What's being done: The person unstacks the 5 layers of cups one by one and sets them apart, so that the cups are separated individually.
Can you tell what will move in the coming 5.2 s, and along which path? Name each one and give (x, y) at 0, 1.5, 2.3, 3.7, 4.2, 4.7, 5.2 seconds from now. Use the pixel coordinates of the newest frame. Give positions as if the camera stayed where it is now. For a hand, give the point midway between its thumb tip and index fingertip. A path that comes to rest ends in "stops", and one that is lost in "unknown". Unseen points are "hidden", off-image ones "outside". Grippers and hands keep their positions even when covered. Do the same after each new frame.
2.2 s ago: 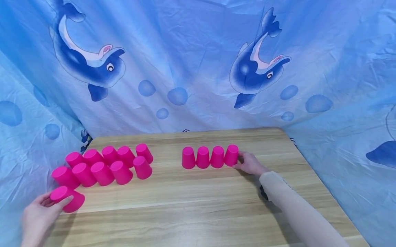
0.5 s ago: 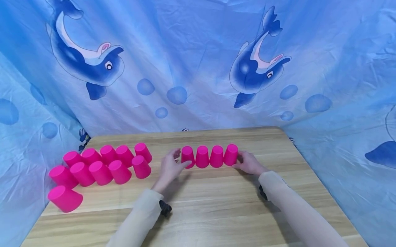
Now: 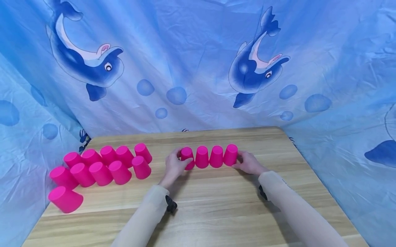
pink plastic cup: (187, 158) (129, 191) (99, 196) (88, 193) stops
left hand: (185, 155) (121, 186) (90, 193) (121, 168) (181, 159) (197, 156) (193, 157)

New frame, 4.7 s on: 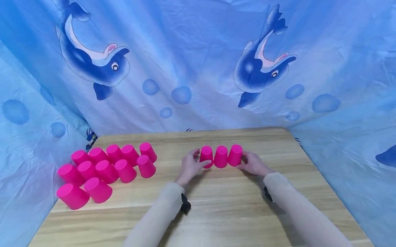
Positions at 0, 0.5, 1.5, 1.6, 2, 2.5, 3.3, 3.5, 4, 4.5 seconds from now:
pink plastic cup: (206, 157) (200, 158) (153, 175) (146, 177) (124, 188) (118, 187) stops
left hand: (201, 156) (197, 157) (147, 173) (141, 176) (117, 185) (109, 186) (118, 166) (149, 159) (199, 154) (216, 153)

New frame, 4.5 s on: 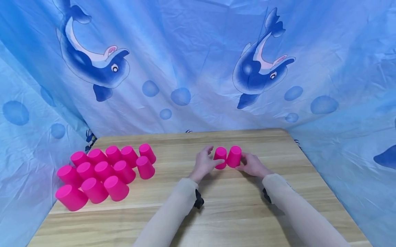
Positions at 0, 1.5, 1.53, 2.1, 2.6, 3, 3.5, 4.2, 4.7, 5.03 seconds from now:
pink plastic cup: (220, 158) (203, 163) (202, 163) (176, 170) (152, 180) (144, 181) (140, 184) (139, 184) (137, 185) (135, 185)
pink plastic cup: (234, 156) (234, 156) (234, 156) (234, 156) (234, 156) (233, 156) (229, 158) (207, 165) (188, 172) (182, 175)
left hand: (215, 154) (201, 160) (200, 160) (172, 167) (147, 176) (138, 178) (134, 180) (132, 182) (131, 183) (128, 183)
right hand: (233, 163) (232, 162) (232, 162) (231, 163) (232, 163) (231, 163) (227, 164) (204, 171) (185, 178) (179, 182)

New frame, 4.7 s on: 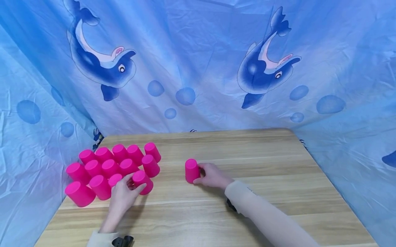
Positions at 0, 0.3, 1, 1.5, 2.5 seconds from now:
pink plastic cup: (192, 171) (187, 174) (168, 181) (163, 183) (163, 183)
left hand: (137, 180) (134, 180) (131, 181) (131, 180) (131, 172)
right hand: (189, 177) (184, 180) (165, 186) (159, 188) (171, 184)

